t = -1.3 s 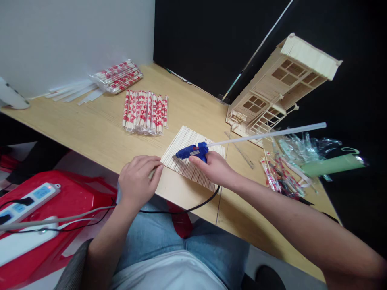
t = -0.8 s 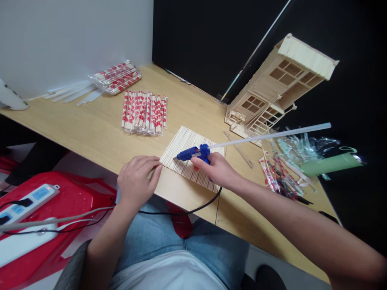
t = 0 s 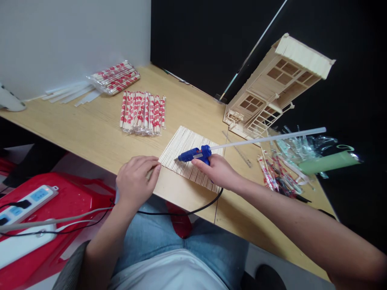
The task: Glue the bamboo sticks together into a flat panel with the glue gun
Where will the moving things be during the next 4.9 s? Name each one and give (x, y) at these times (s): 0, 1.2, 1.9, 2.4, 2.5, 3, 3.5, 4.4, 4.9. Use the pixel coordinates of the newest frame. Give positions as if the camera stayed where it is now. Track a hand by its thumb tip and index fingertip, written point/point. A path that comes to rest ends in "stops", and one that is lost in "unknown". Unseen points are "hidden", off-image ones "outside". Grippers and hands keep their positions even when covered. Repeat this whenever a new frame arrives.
blue hot glue gun: (197, 154) (204, 159) (206, 160) (208, 162) (209, 162) (213, 163) (214, 165) (219, 169) (224, 170)
right hand: (193, 160)/(197, 170) (198, 164)/(201, 175) (201, 165)/(195, 165) (202, 169)/(201, 172) (201, 169)/(198, 167) (207, 170)/(205, 172) (207, 171)/(201, 167) (213, 175)/(208, 173) (218, 174)/(214, 175)

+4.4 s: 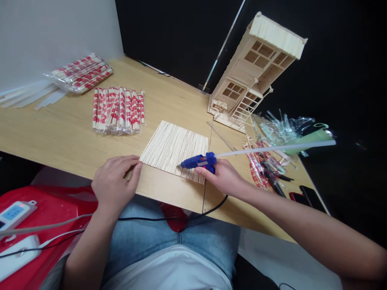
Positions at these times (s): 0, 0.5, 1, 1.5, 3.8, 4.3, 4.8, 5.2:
blue hot glue gun: (201, 161) (206, 161) (207, 162) (210, 165) (225, 168) (226, 169) (230, 171) (232, 173)
right hand: (195, 168)/(191, 167) (200, 167)/(198, 168) (202, 168)/(200, 170) (205, 171)/(204, 174) (219, 173)/(224, 184) (219, 174)/(228, 187) (224, 176)/(225, 184) (227, 178)/(221, 178)

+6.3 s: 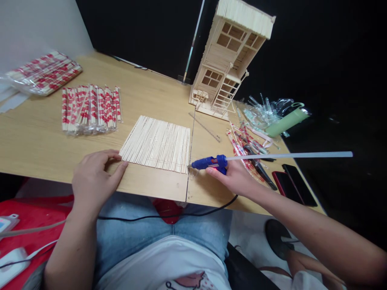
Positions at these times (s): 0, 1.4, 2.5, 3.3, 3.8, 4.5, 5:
blue hot glue gun: (212, 164) (135, 143) (140, 143) (146, 145) (149, 146) (155, 148) (158, 149)
left hand: (126, 161)/(120, 158) (108, 163)/(112, 165) stops
right hand: (207, 168)/(201, 165) (127, 149)/(142, 159) (132, 149)/(152, 159) (139, 152)/(157, 160) (141, 153)/(158, 161) (147, 155)/(159, 163) (151, 154)/(157, 160)

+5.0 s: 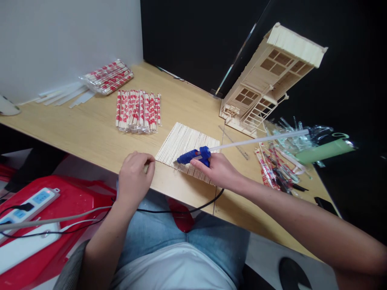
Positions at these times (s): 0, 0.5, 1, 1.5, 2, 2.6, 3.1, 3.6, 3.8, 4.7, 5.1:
blue hot glue gun: (197, 155) (202, 158) (202, 158) (206, 160) (207, 160) (210, 163) (221, 168) (220, 171) (221, 175) (218, 172) (224, 169)
left hand: (153, 160)/(154, 163) (153, 160)/(155, 162) (153, 161)/(155, 162) (153, 160)/(154, 163) (153, 160)/(154, 162) (153, 160)/(154, 162) (177, 177)/(179, 171) (211, 201)/(212, 180) (216, 204)/(209, 185) (220, 212)/(208, 179) (177, 181)/(177, 172)
right hand: (191, 160)/(193, 166) (197, 162)/(198, 171) (196, 162)/(200, 172) (200, 164)/(203, 173) (202, 164)/(207, 176) (204, 166)/(203, 173) (222, 165)/(219, 188) (224, 175)/(212, 185) (225, 178)/(214, 185) (221, 175)/(207, 184) (224, 172)/(210, 179)

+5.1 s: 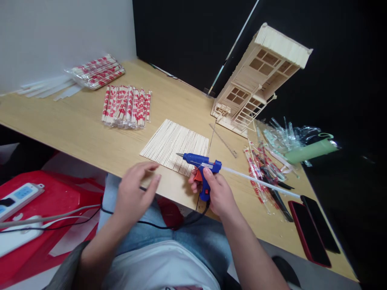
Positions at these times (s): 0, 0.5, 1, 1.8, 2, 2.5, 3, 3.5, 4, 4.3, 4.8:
blue hot glue gun: (204, 165) (197, 166) (199, 165) (200, 165) (201, 167) (206, 167) (209, 169) (209, 170) (212, 172) (213, 172) (217, 173)
left hand: (158, 176)/(158, 167) (144, 160)/(142, 154) (145, 161)/(142, 155) stops
right hand: (203, 167)/(192, 174) (196, 164)/(194, 187) (196, 165)/(196, 185) (198, 166)/(197, 186) (199, 167)/(199, 187) (201, 170)/(205, 187) (206, 171)/(207, 187) (206, 172)/(206, 181) (209, 174)/(211, 189) (209, 174)/(207, 179) (214, 176)/(214, 187)

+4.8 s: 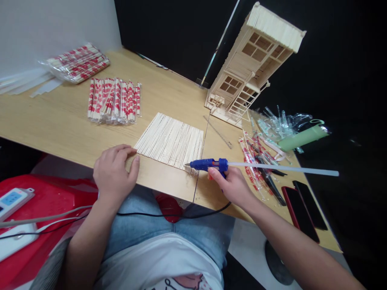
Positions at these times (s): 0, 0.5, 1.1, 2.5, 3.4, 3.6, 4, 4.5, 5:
blue hot glue gun: (212, 165) (213, 165) (215, 167) (223, 171) (226, 172) (227, 172) (234, 161) (181, 157) (171, 162)
left hand: (138, 157)/(137, 153) (138, 157)/(136, 152) (139, 157)/(137, 152) (139, 156)/(136, 152) (138, 157)/(137, 152) (139, 156)/(137, 152) (126, 157)/(127, 153) (173, 187)/(175, 175) (174, 183)/(174, 172)
right hand: (209, 168)/(209, 179) (209, 168)/(208, 175) (213, 170)/(216, 183) (220, 174)/(216, 178) (222, 174)/(217, 177) (224, 175)/(221, 183) (237, 158)/(218, 175) (182, 158)/(175, 175) (173, 171)/(164, 171)

